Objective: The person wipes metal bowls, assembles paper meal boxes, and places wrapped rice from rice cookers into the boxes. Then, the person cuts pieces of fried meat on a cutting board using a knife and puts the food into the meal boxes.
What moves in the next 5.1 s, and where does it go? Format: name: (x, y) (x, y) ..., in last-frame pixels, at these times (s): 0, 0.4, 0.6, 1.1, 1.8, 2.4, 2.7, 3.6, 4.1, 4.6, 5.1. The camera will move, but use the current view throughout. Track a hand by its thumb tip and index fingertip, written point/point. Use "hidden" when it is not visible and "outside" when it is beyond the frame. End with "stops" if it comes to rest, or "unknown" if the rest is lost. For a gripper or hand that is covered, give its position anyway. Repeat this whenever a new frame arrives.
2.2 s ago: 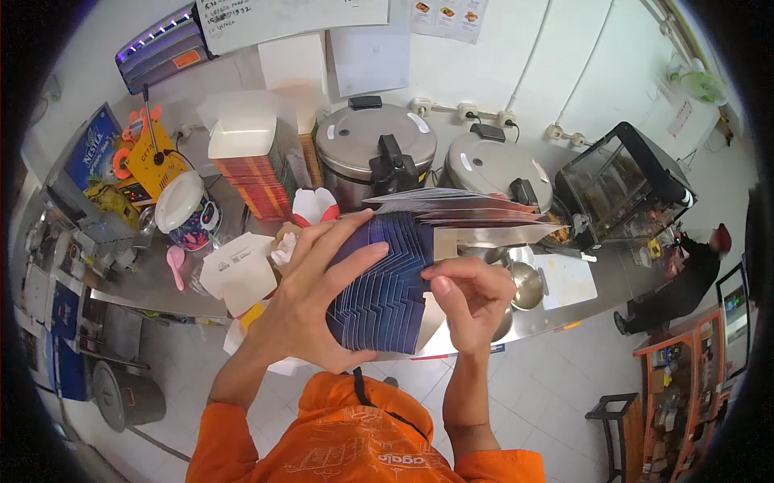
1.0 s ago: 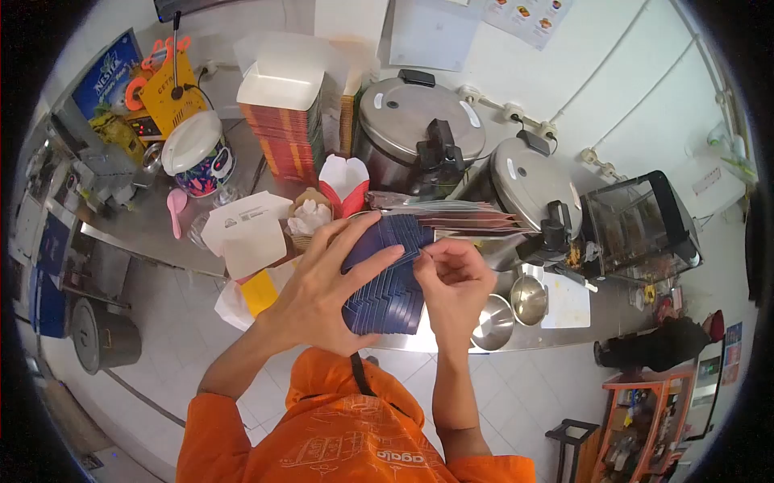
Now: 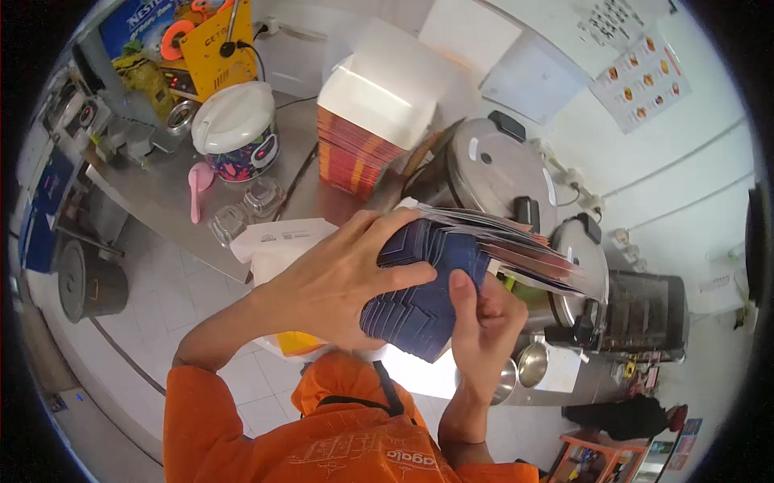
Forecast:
large stack of blue paper meal boxes: (417, 284) (336, 223) (304, 184) (292, 176) (288, 201) (300, 230) (283, 220) (290, 231) (175, 261) (152, 258) (277, 189)
small stack of blue paper meal boxes: hidden (444, 237) (426, 204) (421, 203) (379, 220) (542, 182) (536, 169) (527, 159) stops
red paper meal box: (285, 251) (285, 251) (285, 251) (285, 251) (285, 251) hidden hidden hidden (287, 247) (302, 259) (298, 267)
left hand: (391, 338)/(428, 277) (336, 257)/(353, 175) (324, 211)/(324, 145) (283, 196)/(281, 158) (259, 199)/(255, 194) (269, 244)/(277, 241) (267, 247)/(270, 239) (254, 279)/(246, 262) (162, 296)/(164, 286) (136, 298)/(141, 288) (222, 200)/(227, 193)
right hand: (457, 274)/(447, 276) (464, 192)/(455, 202) (424, 156)/(422, 174) (407, 164)/(409, 185) (367, 189)/(372, 202) (531, 138)/(539, 158) (502, 140)/(514, 136) (252, 286)/(241, 259) (260, 258)/(255, 236) (295, 294)/(291, 288) (277, 303)/(276, 299)

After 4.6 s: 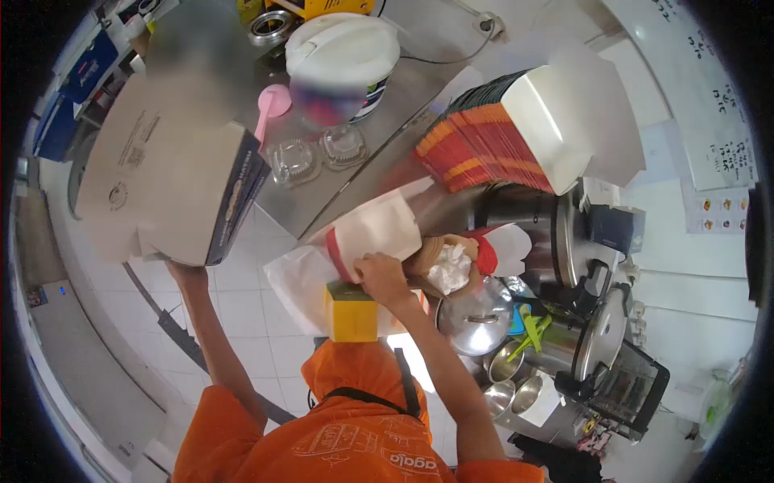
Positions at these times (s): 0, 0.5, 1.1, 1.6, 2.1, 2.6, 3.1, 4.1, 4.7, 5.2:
large stack of blue paper meal boxes: (193, 187) (372, 149) (381, 168) (461, 207) hidden hidden hidden hidden hidden hidden
small stack of blue paper meal boxes: (614, 227) (614, 227) (614, 227) (614, 227) (629, 299) (527, 464) outside (573, 467) (593, 443) (595, 451)
red paper meal box: (375, 235) (367, 241) (371, 246) (412, 274) hidden hidden hidden hidden hidden hidden
blue paper meal box: hidden hidden hidden hidden hidden hidden hidden (582, 462) (597, 451) (595, 455)
left hand: (162, 235)/(171, 220) (305, 141)/(310, 133) (338, 157)/(348, 160) (441, 203)/(447, 171) (530, 360)/(553, 325) (506, 470)/(549, 461) outside (562, 462)/(580, 454) (580, 452)/(598, 444) (581, 456)/(597, 447)
right hand: (362, 275)/(359, 267) (336, 278)/(333, 270) (323, 262)/(331, 233) (621, 210)/(638, 198) (617, 304)/(629, 297) (505, 466)/(509, 467) outside/(509, 480) (575, 467)/(569, 470) (586, 440)/(589, 436) (588, 449)/(592, 443)

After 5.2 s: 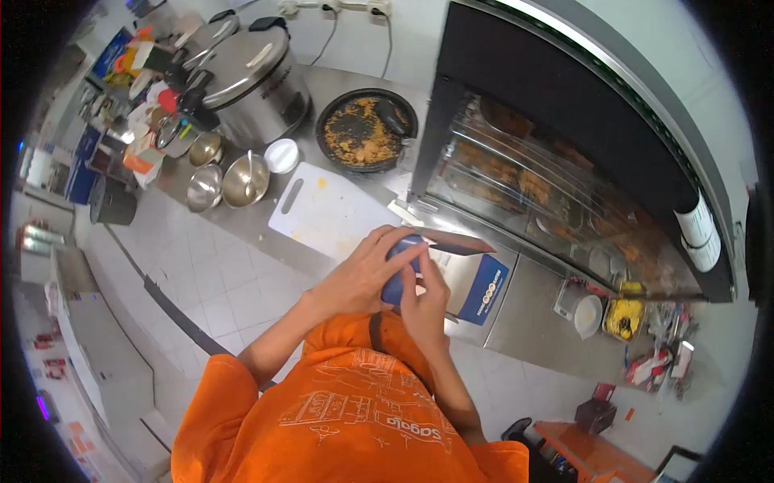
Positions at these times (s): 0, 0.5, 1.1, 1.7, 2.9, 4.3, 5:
small stack of blue paper meal boxes: (474, 287) (475, 286) (486, 323) (452, 307) (539, 318) (538, 322) (510, 343)
blue paper meal box: (404, 268) (403, 255) (430, 229) (423, 238) stops
blue paper meal box: hidden hidden hidden hidden (459, 271) (511, 266) (511, 266)
left hand: (400, 300)/(420, 240) (375, 283)/(365, 253) (402, 291)/(411, 245) (436, 332)/(470, 287) (424, 308)/(471, 267) (403, 237)/(401, 236) (486, 365)/(531, 326)
right hand: (405, 264)/(418, 241) (439, 313)/(438, 290) (500, 316)/(500, 314) (459, 307)/(459, 295) (469, 271)/(482, 251) (518, 316)/(534, 315) (524, 340)/(517, 336)

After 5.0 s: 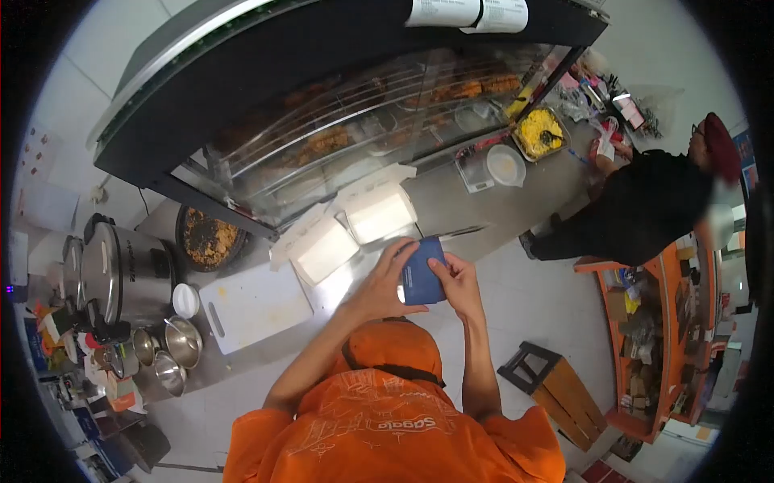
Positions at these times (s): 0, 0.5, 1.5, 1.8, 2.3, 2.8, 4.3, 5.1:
small stack of blue paper meal boxes: (423, 272) (396, 283) (434, 260) (489, 234) (434, 285) (392, 318) (456, 266) (462, 265)
blue paper meal box: hidden hidden (377, 284) (403, 253) (450, 218) stops
blue paper meal box: hidden hidden hidden hidden hidden hidden (347, 277) (366, 262)
left hand: (424, 307)/(419, 245) (399, 317)/(389, 267) (389, 316)/(381, 269) (389, 294)/(374, 268) (408, 322)/(396, 273) (394, 347)/(389, 308) (342, 315)/(318, 287) (337, 272)/(318, 249)
right hand: (431, 259)/(424, 261) (409, 275)/(398, 275) (448, 256)/(443, 248) (493, 233)/(492, 225) (433, 288)/(435, 283) (393, 322)/(384, 309) (429, 270)/(435, 269) (434, 271)/(437, 266)

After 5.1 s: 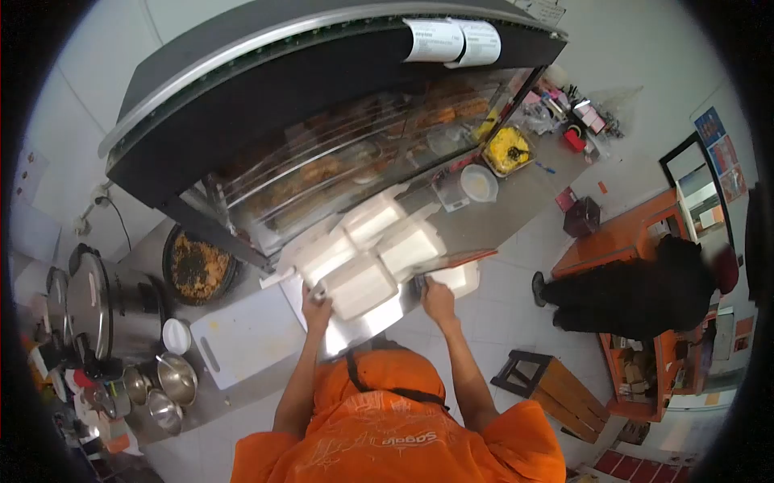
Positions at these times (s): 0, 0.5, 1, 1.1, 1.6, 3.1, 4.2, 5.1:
small stack of blue paper meal boxes: (450, 278) (455, 278) (387, 340) (376, 341) hidden hidden hidden hidden
blue paper meal box: (358, 285) (383, 271) stops
blue paper meal box: hidden hidden hidden hidden (309, 338) (306, 281) stops
blue paper meal box: hidden hidden hidden hidden (386, 327) (333, 350) (242, 368) (227, 361)
white cutting board: (248, 334) (248, 334) (248, 334) (248, 334) (248, 334) (237, 335) (220, 341) (220, 341)
metal bowl with spoon: (177, 379) (177, 379) (177, 379) (177, 379) (177, 379) (177, 379) (191, 414) (131, 418)
left hand: (331, 297)/(310, 276) (367, 316)/(349, 296) (394, 359)/(388, 323) (387, 362)/(381, 330) (312, 372)/(288, 348) (282, 326)/(263, 306) (203, 433)/(209, 430) (143, 450)/(145, 445)
right hand: (425, 286)/(426, 281) (459, 280)/(459, 283) (392, 332)/(383, 334) (382, 334)/(372, 334) (403, 320)/(399, 322) (347, 374)/(359, 376) (244, 373)/(244, 363) (163, 408)/(164, 397)

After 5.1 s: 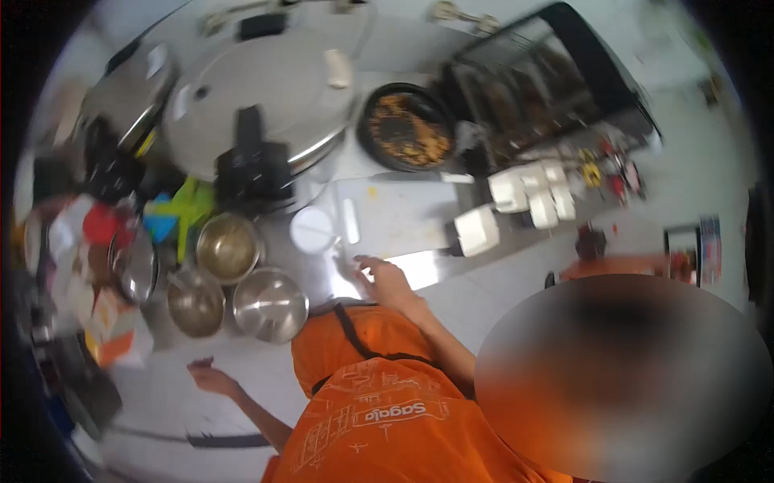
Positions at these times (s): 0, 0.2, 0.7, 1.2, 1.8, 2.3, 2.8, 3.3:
blue paper meal box: (475, 231) (475, 231) (475, 231) (475, 231) (475, 231) (475, 231) (476, 220) (508, 252)
silver rice cooker lid: (256, 106) (256, 106) (256, 106) outside outside (280, 89) (295, 90) (295, 90)
wrapped rice portion: hidden hidden hidden (306, 95) (334, 99) (460, 261) (458, 224) hidden
left hand: (193, 362)/(194, 353) (187, 278)/(164, 259) (275, 160)/(229, 61) unknown
right hand: (355, 276)/(356, 261) (357, 291)/(356, 275) (396, 293)/(394, 276) (317, 114)/(294, 87) (345, 122)/(343, 73) (465, 250)/(467, 241) (450, 237)/(456, 218) (485, 255)/(497, 241)

